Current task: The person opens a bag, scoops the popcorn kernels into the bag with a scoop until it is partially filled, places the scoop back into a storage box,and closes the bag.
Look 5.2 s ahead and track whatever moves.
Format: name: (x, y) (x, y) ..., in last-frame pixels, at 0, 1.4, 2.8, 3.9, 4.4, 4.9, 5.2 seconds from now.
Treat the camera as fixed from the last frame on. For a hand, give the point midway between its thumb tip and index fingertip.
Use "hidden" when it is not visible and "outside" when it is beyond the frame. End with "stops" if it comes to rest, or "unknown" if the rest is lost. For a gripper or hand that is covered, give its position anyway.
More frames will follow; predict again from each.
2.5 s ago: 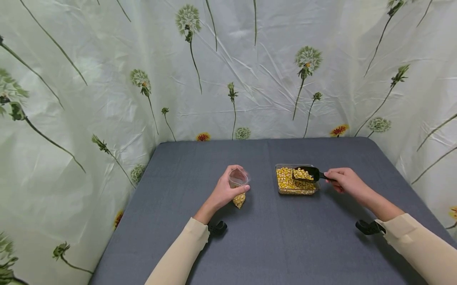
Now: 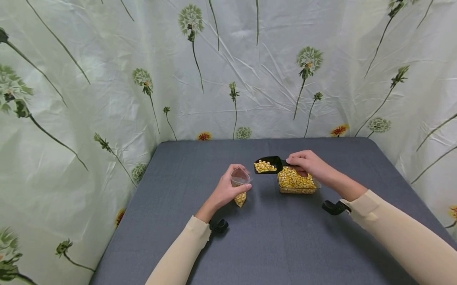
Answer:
black plastic scoop: (271, 165) (255, 170) (252, 171) stops
right hand: (290, 166) (271, 168) (267, 170) (265, 170) stops

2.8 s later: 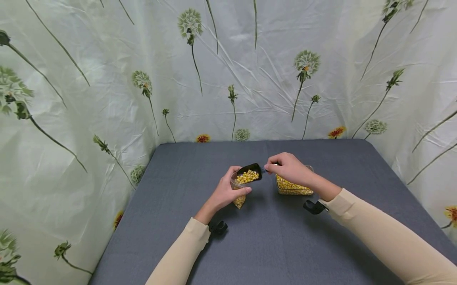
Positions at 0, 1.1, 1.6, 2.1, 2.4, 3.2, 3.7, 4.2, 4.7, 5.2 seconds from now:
black plastic scoop: (251, 173) (250, 173) (250, 173) (250, 174) (250, 174) (251, 174) (258, 169) (279, 165) (297, 169) (309, 175)
right hand: (265, 171) (264, 171) (264, 172) (263, 172) (261, 172) (260, 172) (270, 165) (292, 163) (307, 166) (320, 171)

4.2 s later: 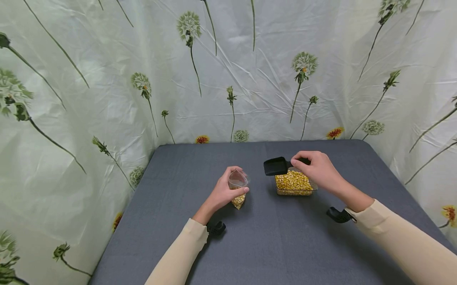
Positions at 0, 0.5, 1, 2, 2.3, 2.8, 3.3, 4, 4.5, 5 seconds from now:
black plastic scoop: (278, 165) (295, 169) (308, 175) (305, 178) (304, 179) (300, 178) (298, 177) (299, 178) (298, 174) (299, 172)
right hand: (290, 163) (306, 166) (318, 171) (318, 178) (315, 178) (310, 178) (313, 182) (315, 183) (317, 180) (318, 177)

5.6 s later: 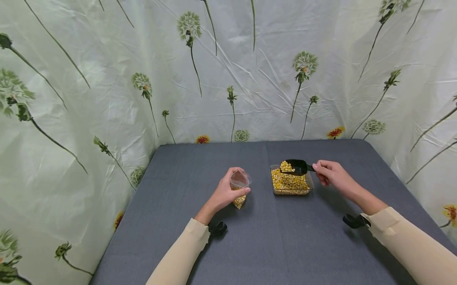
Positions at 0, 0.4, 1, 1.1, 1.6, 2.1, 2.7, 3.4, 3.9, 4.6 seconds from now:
black plastic scoop: (296, 167) (291, 165) (280, 163) (277, 163) (269, 164) (262, 165) (256, 170) (251, 174) stops
right hand: (316, 171) (311, 168) (300, 166) (298, 166) (289, 165) (282, 166) (275, 169) (269, 172) (265, 173) (263, 173)

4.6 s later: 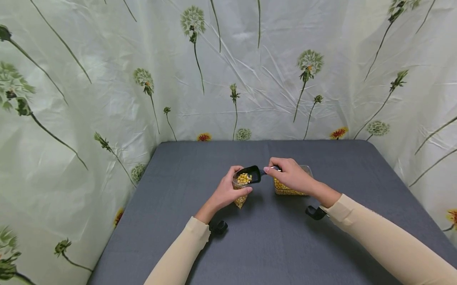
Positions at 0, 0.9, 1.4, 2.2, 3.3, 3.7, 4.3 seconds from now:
black plastic scoop: (250, 175) (250, 175) (249, 175) (249, 175) (255, 171) (264, 166) (282, 167)
right hand: (266, 173) (266, 173) (263, 173) (263, 174) (266, 170) (277, 164) (295, 164)

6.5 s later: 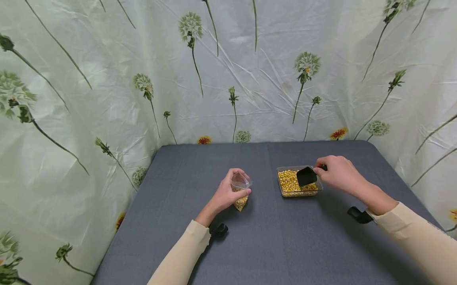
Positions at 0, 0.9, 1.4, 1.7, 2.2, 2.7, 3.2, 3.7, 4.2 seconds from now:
right hand: (314, 173) (317, 175) (317, 182) (318, 185) (322, 183) (321, 181) (326, 180) stops

